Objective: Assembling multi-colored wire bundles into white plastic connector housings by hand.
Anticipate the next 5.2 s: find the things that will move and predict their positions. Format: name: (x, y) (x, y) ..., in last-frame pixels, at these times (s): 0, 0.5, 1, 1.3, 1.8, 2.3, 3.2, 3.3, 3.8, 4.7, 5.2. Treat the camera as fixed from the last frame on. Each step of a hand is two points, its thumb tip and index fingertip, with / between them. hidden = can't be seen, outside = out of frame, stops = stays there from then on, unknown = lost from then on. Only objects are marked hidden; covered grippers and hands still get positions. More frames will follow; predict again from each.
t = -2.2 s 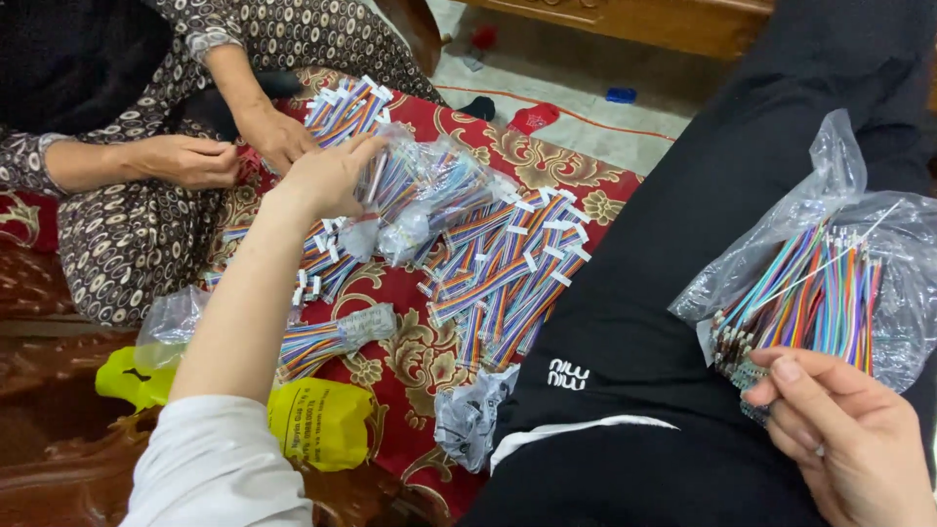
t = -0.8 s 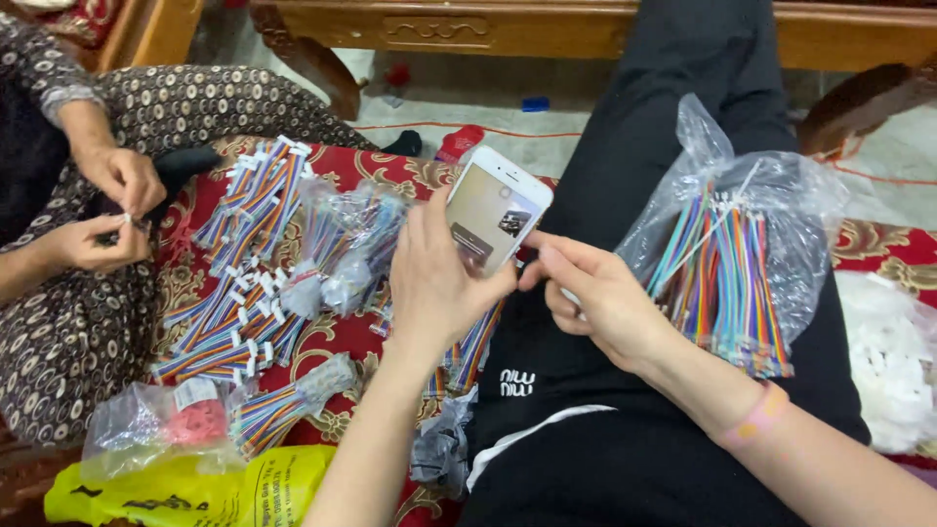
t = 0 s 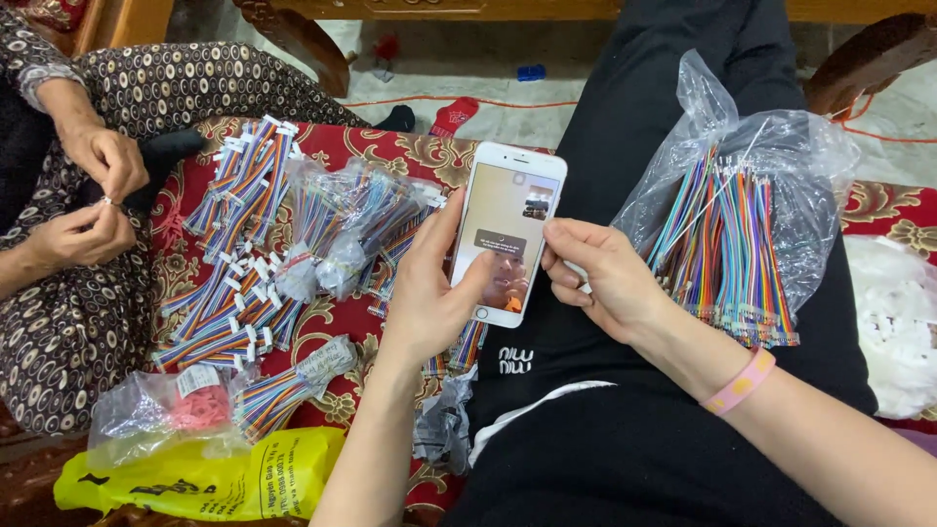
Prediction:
white smartphone: (505, 234) (507, 234) (505, 239) (504, 240) (504, 241) (502, 246) (481, 242) (412, 223) (283, 207) (335, 234) (335, 234)
left hand: (484, 256)/(459, 184) (478, 247)/(463, 190) (481, 232)/(469, 197) (481, 231)/(469, 196) (487, 231)/(467, 193) (482, 229)/(459, 187) (518, 289)/(452, 191) (454, 273)/(394, 182) (296, 254)/(287, 178) (304, 265)/(282, 179) (775, 338)/(795, 322)
right hand: (549, 227)/(537, 249) (548, 228)/(538, 253) (547, 230)/(537, 258) (547, 231)/(538, 257) (545, 232)/(535, 259) (544, 232)/(531, 258) (515, 268)/(497, 268) (510, 276)/(490, 268) (508, 277)/(489, 272) outside (770, 335)/(808, 332)

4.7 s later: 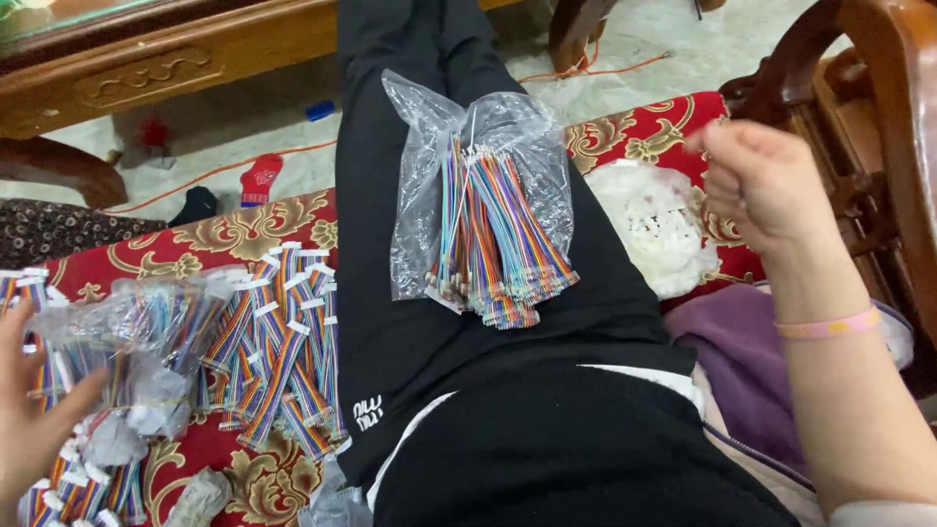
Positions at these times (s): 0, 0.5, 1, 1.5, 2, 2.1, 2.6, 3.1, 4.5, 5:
rainbow ribbon cable: hidden hidden (568, 173) (541, 178) (478, 236) (481, 233) (459, 303) (464, 319) (459, 312) (418, 275)
left hand: (111, 370)/(39, 291) (547, 270)/(557, 250) (556, 269)/(583, 234) (542, 267)/(534, 280) (489, 236)/(515, 218) (497, 247)/(523, 244) (495, 252)/(481, 287) (509, 271)/(521, 283) (501, 259)/(513, 273) (438, 226)/(459, 227)
right hand: (698, 135)/(687, 155) (560, 265)/(592, 250) (627, 256)/(599, 293) (547, 301)/(589, 331) (526, 311)/(512, 329) (522, 318)/(507, 333) (546, 230)/(565, 261) (512, 216)/(493, 238) (515, 205)/(564, 293) (533, 225)/(493, 203)

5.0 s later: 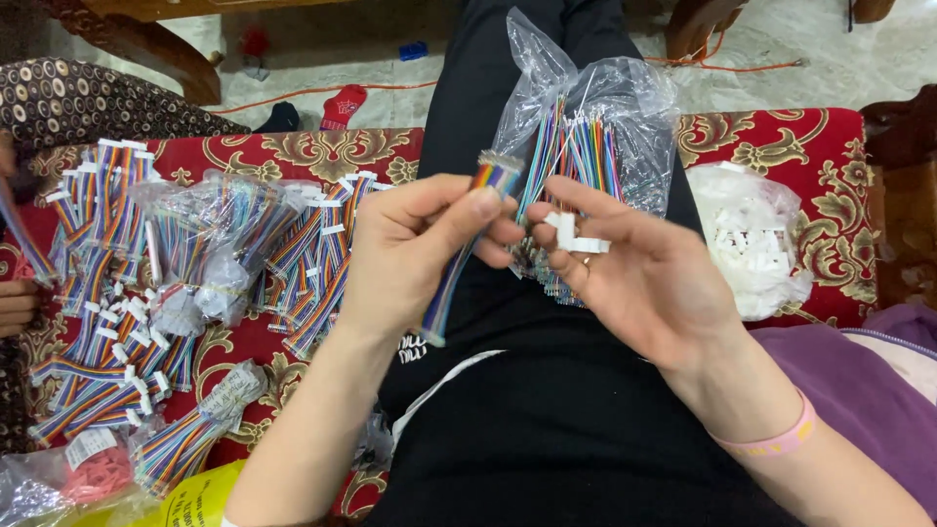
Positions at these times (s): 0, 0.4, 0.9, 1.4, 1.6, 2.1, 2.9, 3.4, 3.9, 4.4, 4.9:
rainbow ribbon cable: (464, 249) (466, 306) (470, 318) (469, 332) (465, 339) (451, 331) (447, 333) (440, 334) stops
white plastic connector housing: (562, 227) (550, 253) (540, 281) (545, 287) (548, 296) (545, 303) (543, 302) (538, 303) (531, 296) stops
handful of white connector housings: (589, 244) (585, 258) (580, 276) (572, 288) (577, 291) hidden hidden hidden (586, 295) (581, 294) (578, 302)
left hand: (496, 201)/(515, 206) (515, 287)/(526, 297) (520, 301)/(534, 304) (523, 317)/(533, 319) (524, 323)/(532, 328) (512, 325)/(514, 335) (516, 322)/(511, 338) (514, 323)/(505, 342) (515, 319)/(502, 341) (515, 313)/(493, 337) (502, 311)/(477, 342)
right hand: (590, 217)/(549, 188) (558, 255)/(532, 240) (545, 284)/(524, 274) (543, 315)/(526, 278) (547, 309)/(534, 294) (559, 303)/(537, 291) (556, 302)/(537, 290) (551, 306)/(536, 295) (531, 301)/(533, 298) (529, 299)/(531, 295) (525, 304)/(527, 302)

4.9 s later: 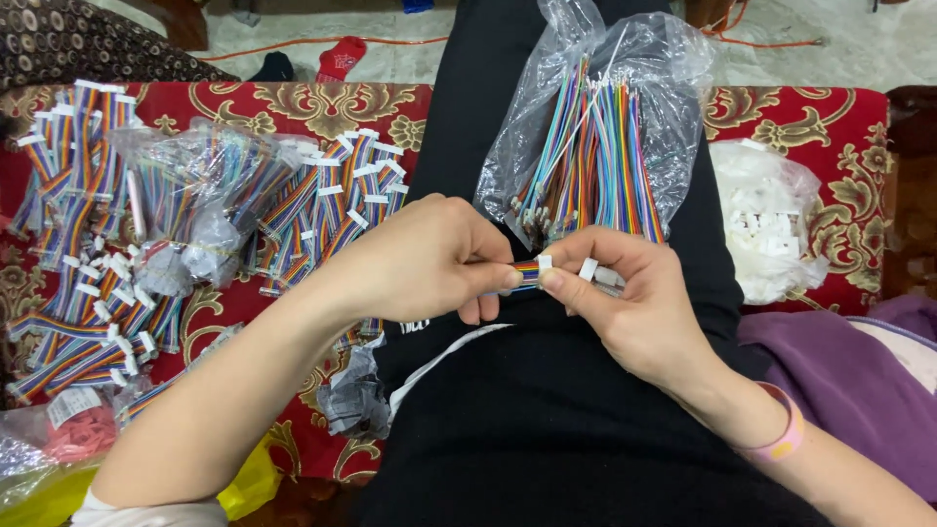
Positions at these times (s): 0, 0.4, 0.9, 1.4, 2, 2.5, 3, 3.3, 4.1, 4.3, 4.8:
rainbow ribbon cable: (447, 296) (448, 291) (448, 284) (443, 291) (446, 243) (446, 257) (446, 264) (360, 225) (357, 261) stops
rainbow ribbon cable: hidden hidden hidden hidden hidden hidden hidden hidden (644, 151) (699, 136) (568, 142)
white plastic connector housing: (545, 268) (545, 263) (545, 260) (539, 264) (560, 239) (554, 246) (550, 248) (401, 175) (387, 212) stops
handful of white connector housings: (600, 274) (597, 269) (598, 264) (592, 268) (596, 243) (590, 246) (588, 249) hidden hidden hidden (625, 308)
left hand: (518, 280)/(490, 312) (524, 272)/(490, 300) (522, 260)/(487, 289) (523, 258)/(500, 300) (522, 255)/(533, 253) (515, 254)/(527, 256) (524, 259)/(519, 262) (388, 203)/(384, 206) (543, 241)/(543, 235) (573, 260)/(583, 250) (582, 224)/(550, 257)
right hand: (542, 274)/(544, 272) (542, 268)/(545, 267) (550, 261)/(551, 261) (540, 268)/(542, 266) (562, 243)/(565, 241) (556, 249)/(559, 248) (555, 252)/(556, 252) (645, 187)/(628, 205) (655, 205)/(661, 236) (755, 209)/(725, 246) (597, 261)/(604, 320)

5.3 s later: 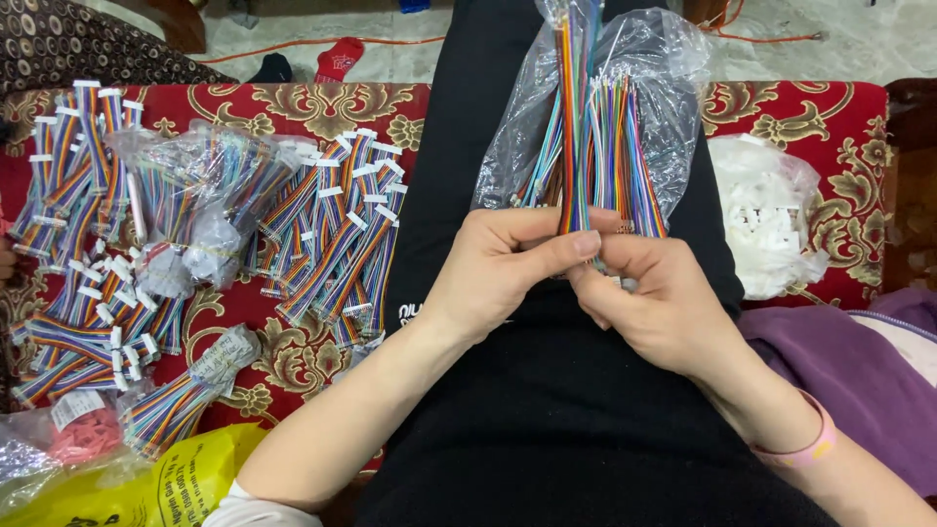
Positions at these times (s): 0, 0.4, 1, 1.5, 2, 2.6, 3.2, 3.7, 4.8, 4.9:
rainbow ribbon cable: (574, 139) (529, 155) (473, 236) (499, 285) (499, 295) (489, 274) (466, 306) (470, 311) (456, 313) (456, 313)
white plastic connector housing: hidden hidden hidden hidden hidden hidden (546, 247) (548, 262) (558, 287) (557, 285)
handful of white connector housings: (627, 283) hidden hidden hidden hidden (622, 230) hidden hidden hidden hidden
left hand: (592, 244)/(611, 222) (542, 165)/(570, 158) (518, 153)/(536, 177) (569, 233)/(574, 253) (571, 246)/(570, 265) (539, 219)/(551, 228) (531, 284)/(541, 295) (537, 287)/(548, 298) (526, 308)/(526, 321) (526, 307)/(525, 322)
right hand: (572, 259)/(611, 318) (564, 271)/(552, 293) (565, 243)/(537, 235) (577, 188)/(551, 203) (573, 193)/(565, 224) (603, 162)/(549, 168) (561, 259)/(533, 240) (557, 270)/(548, 252) (567, 292)/(545, 280) (565, 289)/(544, 279)

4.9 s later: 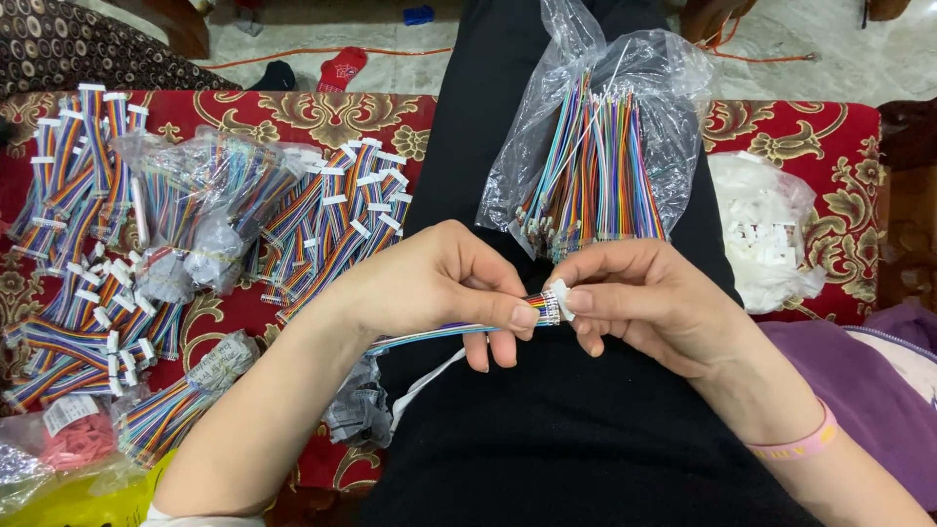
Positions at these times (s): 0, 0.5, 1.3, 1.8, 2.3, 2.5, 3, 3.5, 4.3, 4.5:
rainbow ribbon cable: (463, 325) (458, 320) (453, 323) (452, 322) (454, 322) (454, 323) (461, 318) (462, 314) (474, 310) (480, 294)
white plastic connector housing: (562, 299) (555, 291) (546, 301) (547, 299) (547, 299) (545, 301) (552, 282) (546, 287) (550, 271) (550, 269)
left hand: (532, 320)/(530, 335) (535, 310)/(526, 324) (530, 320)/(522, 328) (533, 319)/(521, 327) (534, 314)/(525, 325) (533, 308)/(527, 319) (537, 293)/(536, 313) (533, 291)/(509, 326) (539, 286)/(517, 318) (530, 283)/(512, 306)
right hand: (570, 303)/(549, 292) (566, 301)/(546, 283) (558, 305)/(538, 289) (553, 299)/(538, 288) (554, 296)/(539, 288) (550, 300)/(542, 290) (553, 285)/(550, 281) (544, 286)/(545, 281) (555, 270)/(550, 264) (555, 269)/(548, 259)

